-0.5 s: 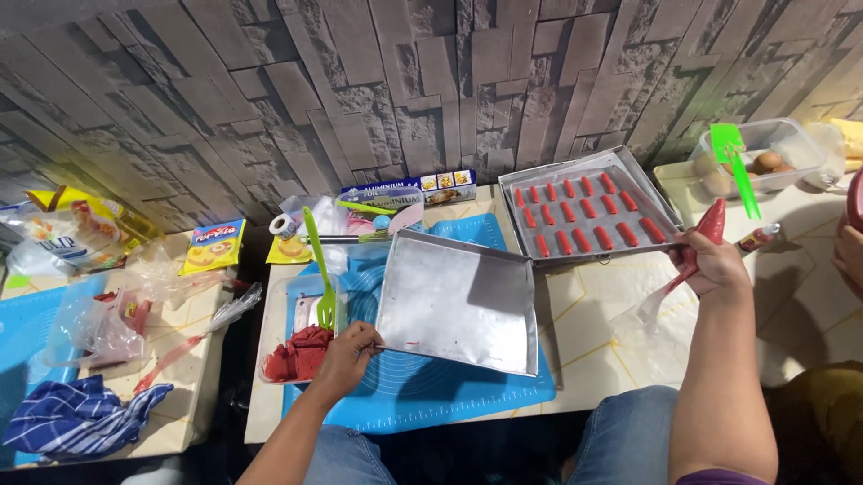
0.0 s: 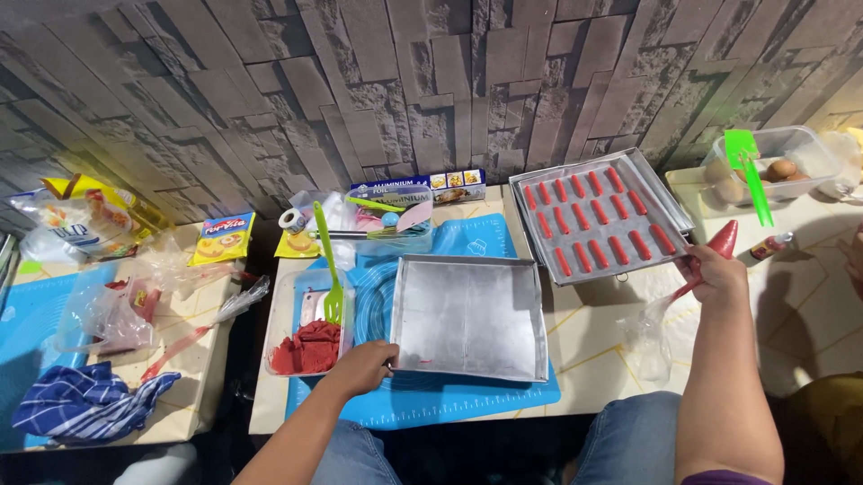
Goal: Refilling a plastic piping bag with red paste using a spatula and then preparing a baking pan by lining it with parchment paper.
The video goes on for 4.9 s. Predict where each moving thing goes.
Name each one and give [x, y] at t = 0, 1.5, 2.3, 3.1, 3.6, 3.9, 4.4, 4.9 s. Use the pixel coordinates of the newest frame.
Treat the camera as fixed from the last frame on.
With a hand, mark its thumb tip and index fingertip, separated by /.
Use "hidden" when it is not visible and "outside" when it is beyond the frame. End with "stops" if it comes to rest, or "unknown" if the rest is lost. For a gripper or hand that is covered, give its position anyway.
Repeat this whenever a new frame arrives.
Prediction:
empty square metal baking pan: [469, 318] [480, 326] [470, 337] [467, 326] stops
piping bag of red paste: [716, 251] [649, 225] [523, 272] [545, 262] [535, 270] [536, 273] [538, 268] [533, 277]
left hand: [385, 372]/[392, 371] [394, 290]/[391, 282] [395, 326]/[384, 300] [387, 316]/[374, 291] [382, 289]/[387, 276] [368, 272]/[377, 263] [414, 222]/[422, 211] [436, 198]/[435, 200]
right hand: [685, 244]/[699, 248] [622, 239]/[631, 231] [512, 290]/[520, 268] [536, 279]/[548, 266] [532, 280]/[540, 256] [535, 284]/[537, 269] [540, 281]/[540, 265] [521, 264]/[517, 273]

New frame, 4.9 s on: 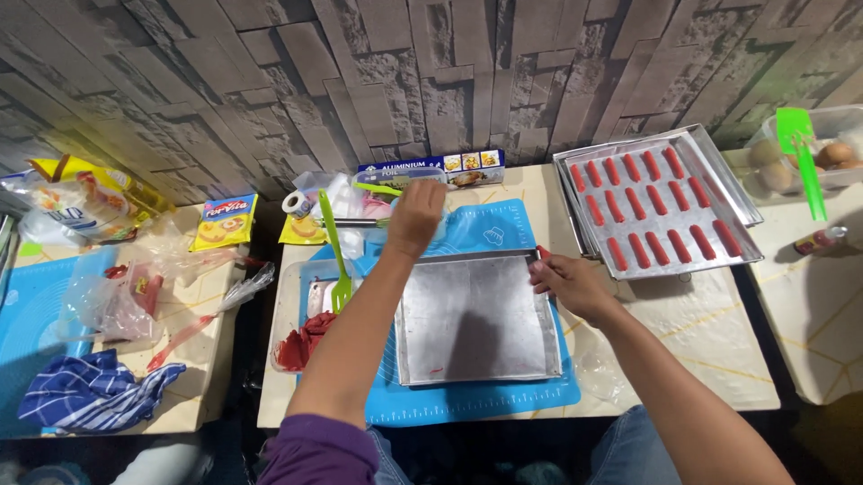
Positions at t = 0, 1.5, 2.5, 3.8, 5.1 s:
pink silicone spatula: hidden [483, 264] [434, 310] [502, 333] [442, 307]
left hand: [442, 188]/[442, 190] [392, 312]/[386, 298] [390, 313]/[388, 301] [390, 316]/[384, 296] [381, 314]/[390, 308]
right hand: [536, 263]/[530, 272] [505, 262]/[497, 256] [447, 310]/[444, 298] [521, 325]/[512, 315] [453, 303]/[453, 299]

